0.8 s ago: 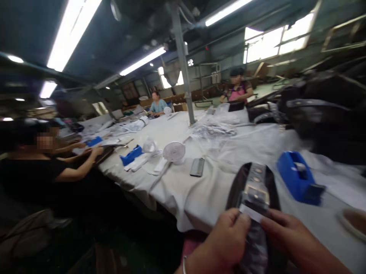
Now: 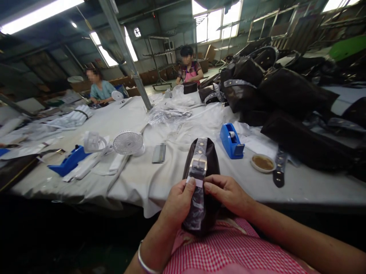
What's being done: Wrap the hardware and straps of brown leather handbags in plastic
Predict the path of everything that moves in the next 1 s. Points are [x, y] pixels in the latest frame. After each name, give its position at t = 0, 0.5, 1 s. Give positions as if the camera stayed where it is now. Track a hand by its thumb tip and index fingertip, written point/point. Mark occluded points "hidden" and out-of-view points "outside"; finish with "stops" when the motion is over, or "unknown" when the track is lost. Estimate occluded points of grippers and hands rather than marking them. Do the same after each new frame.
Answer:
left hand: [194, 180]/[200, 188] [195, 186]/[186, 168] [197, 180]/[195, 170]
right hand: [205, 184]/[202, 189] [208, 190]/[201, 183] [211, 189]/[201, 175]

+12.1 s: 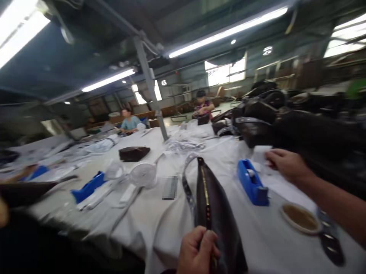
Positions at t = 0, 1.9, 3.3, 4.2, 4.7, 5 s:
brown leather handbag with studded strap: [216, 221] [204, 222] [210, 228] [212, 233] [213, 230] [212, 229]
small translucent plastic sheet: [262, 155] [220, 231] [233, 211] [226, 227] [214, 235] [207, 230]
left hand: [213, 230]/[218, 246] [218, 254]/[221, 270] [219, 251]/[226, 258] [212, 267]/[209, 237] [213, 253]/[215, 262] [196, 253]/[198, 255]
right hand: [257, 148]/[254, 152] [222, 267]/[221, 267] [232, 213]/[235, 222] [224, 241]/[226, 250] [223, 270]/[225, 269] [216, 260]/[221, 270]

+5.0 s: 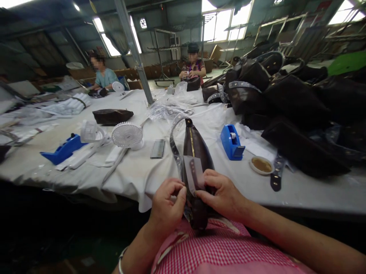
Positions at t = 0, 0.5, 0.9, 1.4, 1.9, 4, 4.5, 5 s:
brown leather handbag with studded strap: [198, 172] [199, 168] [197, 171] [198, 169] [198, 167] hidden [208, 167] [209, 167]
small translucent plastic sheet: [193, 174] [191, 181] [190, 189] [192, 186] [195, 183] hidden [220, 183] [223, 185]
left hand: [184, 189]/[185, 190] [197, 192]/[208, 180] [190, 194]/[185, 198] [198, 188]/[185, 197] [195, 189]/[190, 198] unknown
right hand: [199, 192]/[203, 197] [198, 193]/[192, 191] [203, 187]/[200, 188] [198, 190]/[194, 195] [199, 187]/[196, 184] unknown

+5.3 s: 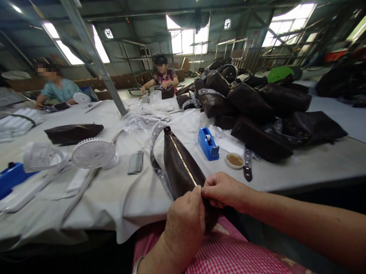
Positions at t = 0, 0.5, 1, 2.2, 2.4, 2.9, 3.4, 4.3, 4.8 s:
small translucent plastic sheet: [201, 192] [199, 196] [197, 195] hidden hidden [187, 198] [188, 199] [186, 197] [186, 196]
left hand: [198, 200]/[202, 193] [201, 195]/[200, 209] [203, 193]/[197, 204] [187, 194]/[185, 202] [186, 191]/[187, 204] [188, 198]/[187, 216] [185, 207]/[189, 216] [186, 198]/[184, 214] [185, 194]/[182, 206]
right hand: [203, 193]/[208, 198] [203, 197]/[202, 194] [203, 201]/[198, 193] [195, 195]/[193, 193] [196, 194]/[194, 194] [193, 200]/[195, 205] [190, 190]/[176, 187] [190, 195]/[190, 203] [196, 197]/[191, 202]

